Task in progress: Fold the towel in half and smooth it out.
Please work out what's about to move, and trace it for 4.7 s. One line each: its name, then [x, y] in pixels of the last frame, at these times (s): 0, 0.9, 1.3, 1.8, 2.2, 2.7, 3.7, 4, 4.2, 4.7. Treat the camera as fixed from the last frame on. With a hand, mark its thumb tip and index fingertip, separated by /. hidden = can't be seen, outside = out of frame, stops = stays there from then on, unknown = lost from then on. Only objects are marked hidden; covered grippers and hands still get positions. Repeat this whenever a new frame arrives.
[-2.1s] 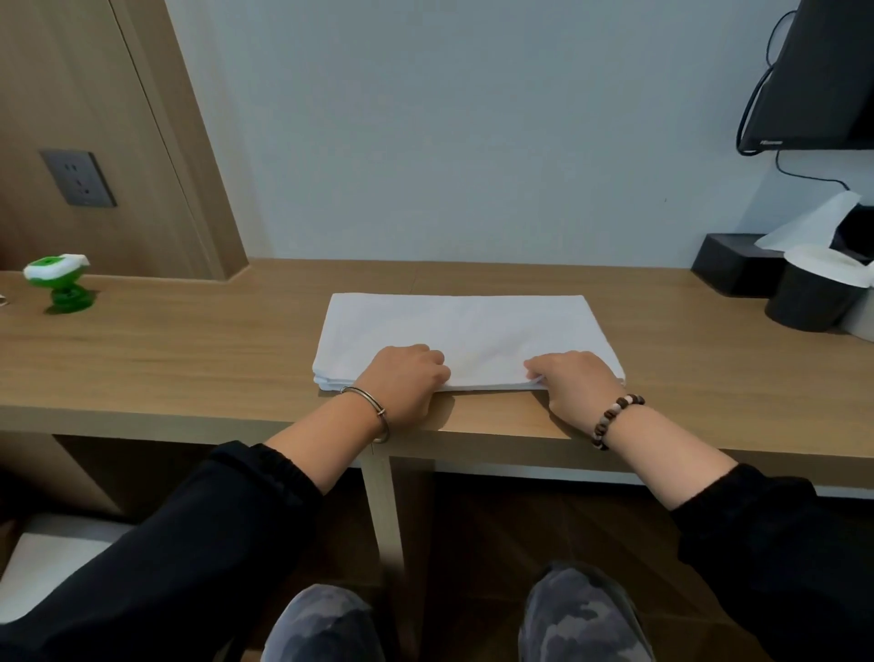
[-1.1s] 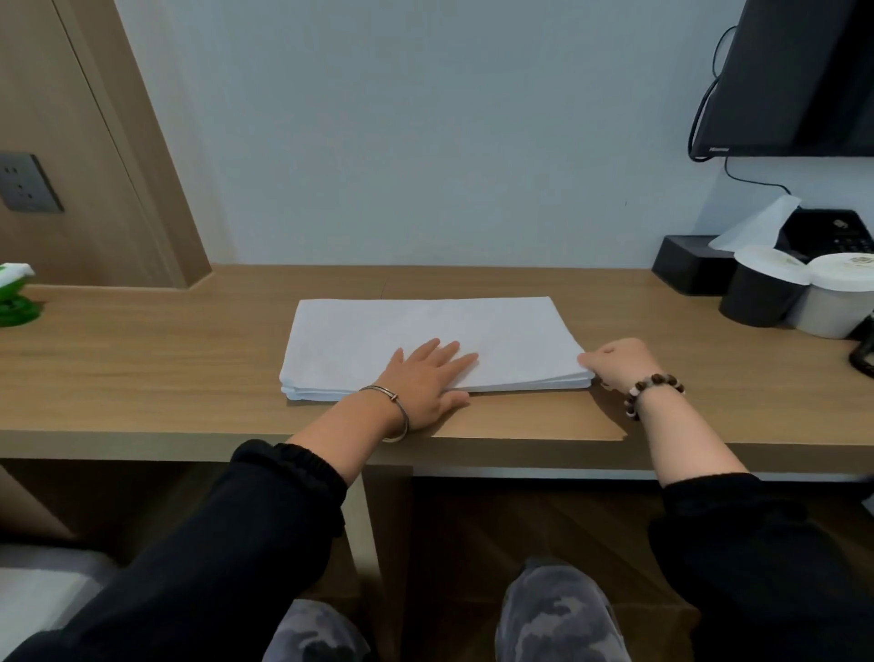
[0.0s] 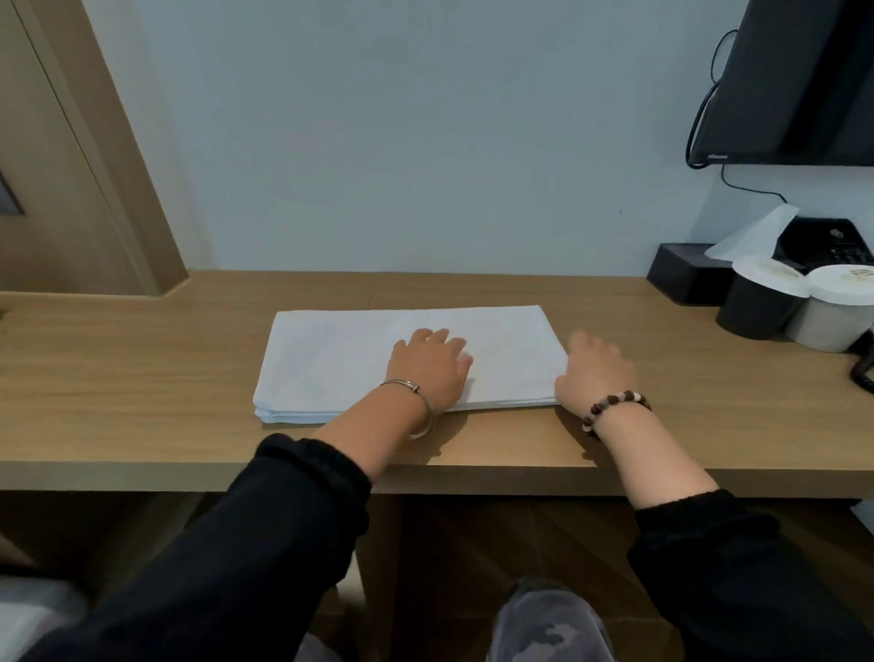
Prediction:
folded white towel: [414, 360] [403, 342] [400, 341] [401, 360] [468, 362] [482, 379] [487, 385] stops
left hand: [463, 352]/[457, 345] [442, 362]/[431, 334] [440, 361]/[427, 333] [441, 370]/[426, 352] [442, 373]/[442, 343] [464, 367]/[442, 372] [413, 364]/[411, 336] [355, 359]/[367, 349] [294, 377]/[331, 356] [307, 371]/[318, 372]
right hand: [569, 368]/[569, 355] [523, 387]/[505, 361] [519, 379]/[512, 389] [486, 349]/[514, 376] [499, 335]/[512, 309] [527, 339]/[526, 319] [437, 351]/[444, 326] [431, 356]/[428, 330] stops

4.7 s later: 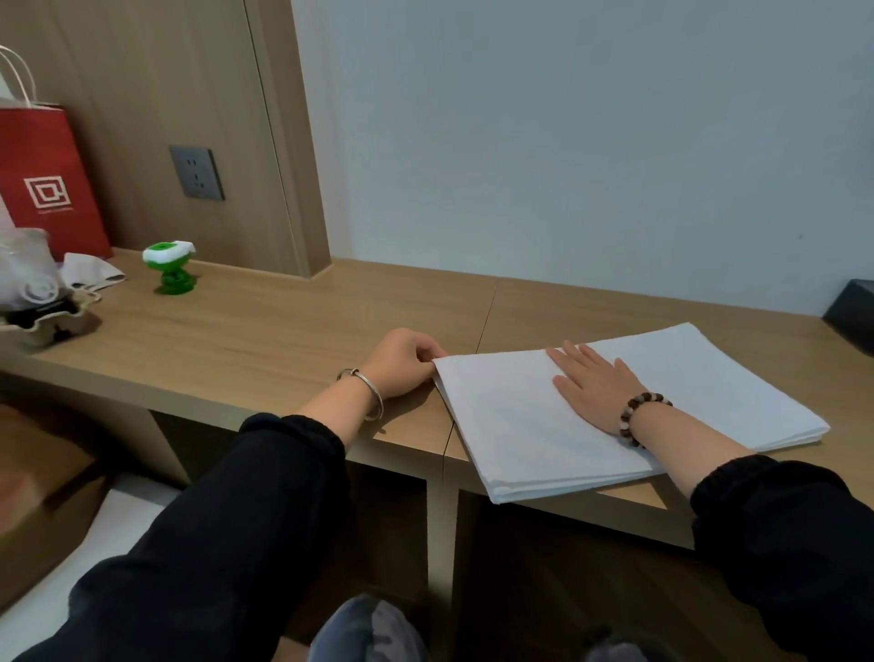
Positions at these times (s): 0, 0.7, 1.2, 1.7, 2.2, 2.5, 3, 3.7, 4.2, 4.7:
folded white towel: [615, 410] [615, 413] [611, 399] [613, 399] [602, 397] [586, 396] [587, 396] [563, 414] [568, 424] [242, 332]
left hand: [436, 364]/[446, 368] [460, 365]/[450, 373] [479, 354]/[481, 342] [487, 449]/[483, 429] [506, 398]/[497, 413] [493, 382]/[490, 391] [539, 395]/[520, 361] [523, 353]/[520, 346] [500, 355]/[502, 355] [104, 320]/[118, 322]
right hand: [557, 373]/[550, 347] [557, 374]/[550, 347] [549, 362]/[559, 337] [551, 363]/[560, 338] [547, 374]/[545, 347] [669, 392]/[680, 369] [667, 399]/[669, 373] [600, 365]/[591, 329] [599, 364]/[607, 361] [293, 266]/[294, 260]

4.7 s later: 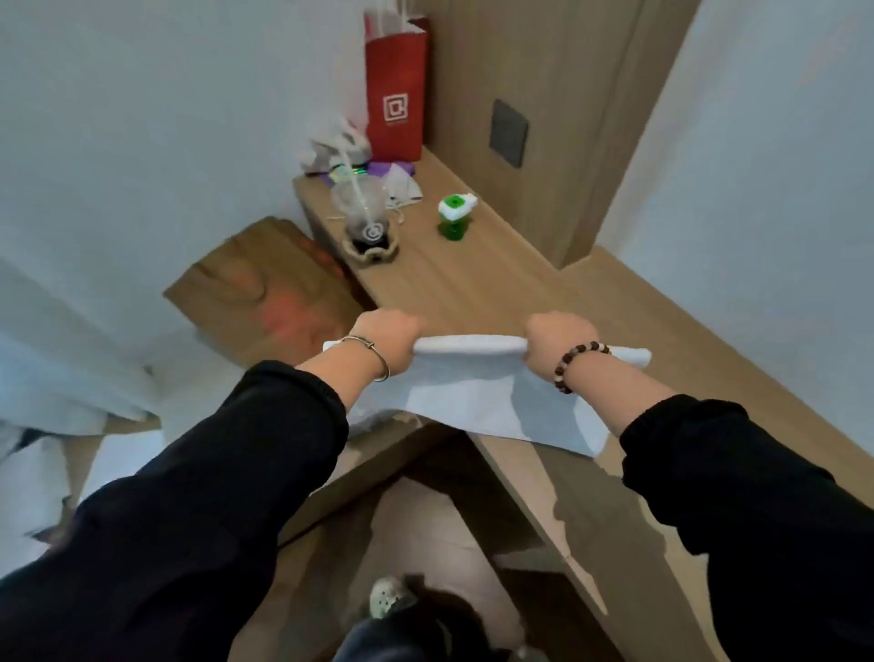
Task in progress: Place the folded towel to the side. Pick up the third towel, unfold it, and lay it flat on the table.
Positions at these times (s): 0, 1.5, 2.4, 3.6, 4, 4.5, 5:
folded white towel: [475, 386] [47, 505] [106, 517] stops
left hand: [402, 340]/[409, 339] outside [51, 612]/[73, 604] [88, 537]/[49, 537] [77, 568]/[41, 582] [94, 536]/[50, 541] outside
right hand: [537, 342]/[539, 347] [65, 409]/[76, 407] [122, 437]/[136, 437] [102, 499]/[76, 497] [115, 459]/[102, 446] [108, 480]/[91, 468] outside

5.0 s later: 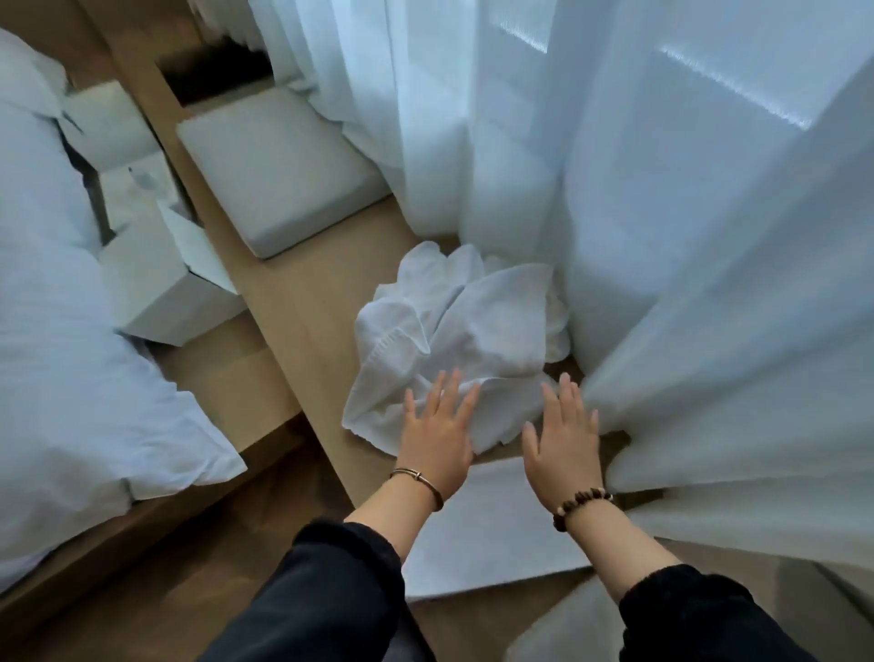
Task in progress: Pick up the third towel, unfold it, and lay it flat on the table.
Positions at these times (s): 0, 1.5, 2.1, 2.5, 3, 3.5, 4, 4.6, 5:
loose white towel: [451, 341] [451, 345] [495, 339] [651, 442] outside hidden hidden hidden hidden
left hand: [465, 429]/[471, 375] [431, 309]/[429, 302] [483, 256]/[546, 135] [737, 361]/[791, 264] unknown
right hand: [526, 419]/[545, 377] [431, 314]/[436, 317] [506, 200]/[513, 178] [802, 299]/outside unknown

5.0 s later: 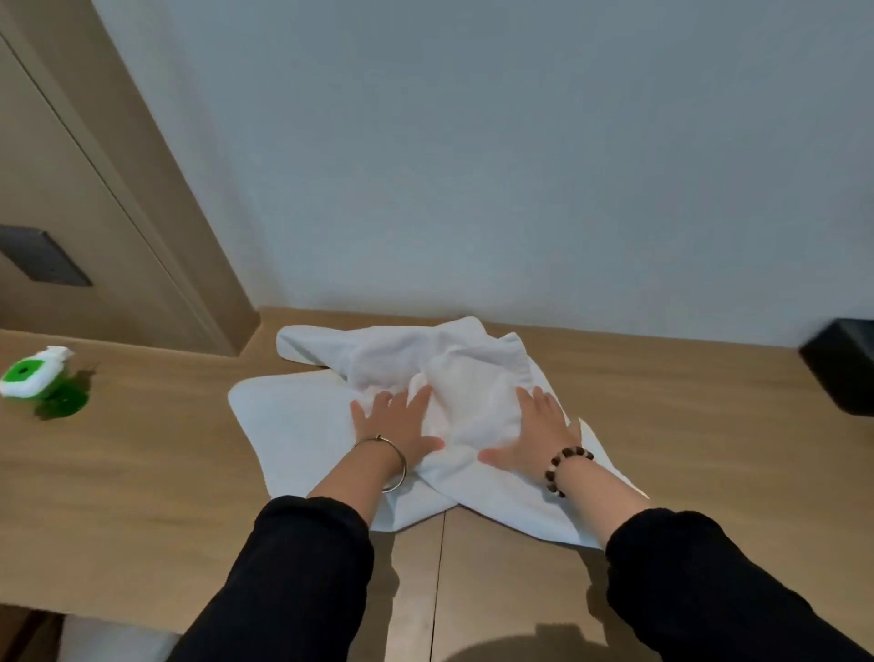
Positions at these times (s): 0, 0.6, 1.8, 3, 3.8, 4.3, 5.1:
loose white towel: [444, 420] [441, 425] [503, 510] [544, 527] [544, 558] [487, 512] [460, 506]
left hand: [441, 436]/[425, 380] [397, 410]/[398, 401] [432, 526]/[433, 503] [266, 526]/[272, 544] [240, 575]/[230, 607] [316, 527]/[303, 491] [271, 534]/[252, 499]
right hand: [478, 453]/[518, 387] [495, 438]/[508, 416] [526, 576]/[530, 516] [516, 569]/[491, 520] [509, 543]/[508, 532] [339, 464]/[350, 410] [358, 456]/[367, 402]

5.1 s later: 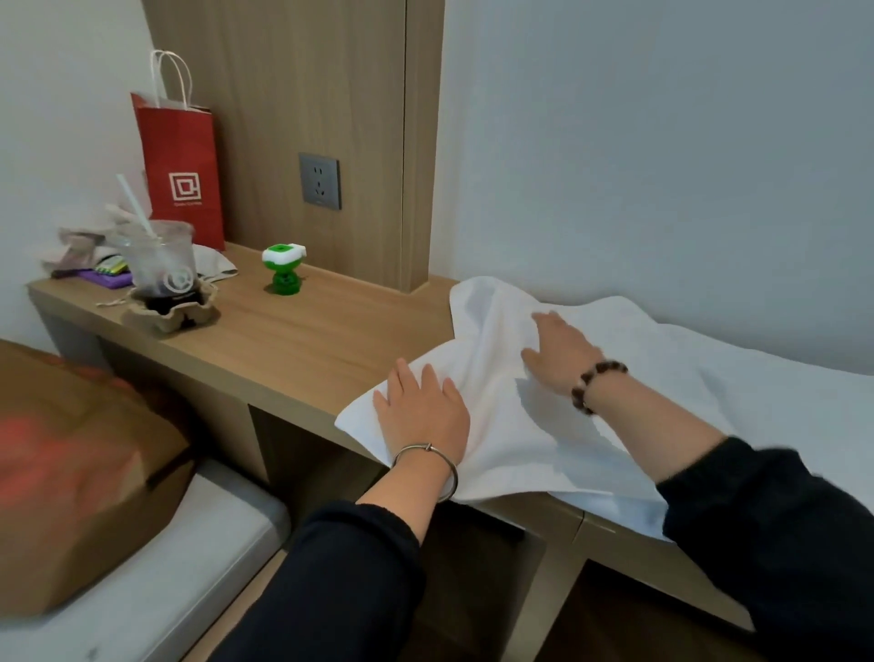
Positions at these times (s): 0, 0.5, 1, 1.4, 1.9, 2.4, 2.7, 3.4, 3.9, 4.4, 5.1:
loose white towel: [615, 410] [616, 422] [656, 428] [675, 459] [679, 456] [654, 470] [662, 471] [649, 470] [655, 463] [656, 450] [656, 450]
left hand: [442, 379]/[424, 361] [355, 391]/[357, 374] [645, 456]/[628, 423] [659, 476]/[633, 429] [660, 420]/[629, 399] [665, 402]/[632, 384] [679, 418]/[670, 381] [697, 423]/[713, 398] [696, 423]/[706, 398] [702, 424]/[701, 393] [609, 340]/[603, 337]
right hand: [524, 345]/[537, 311] [537, 414]/[548, 390] [736, 461]/[734, 461] [831, 572]/[813, 536] [840, 471]/[842, 475] [795, 420]/[804, 435] [749, 411]/[741, 391] outside outside outside [738, 373]/[749, 357]

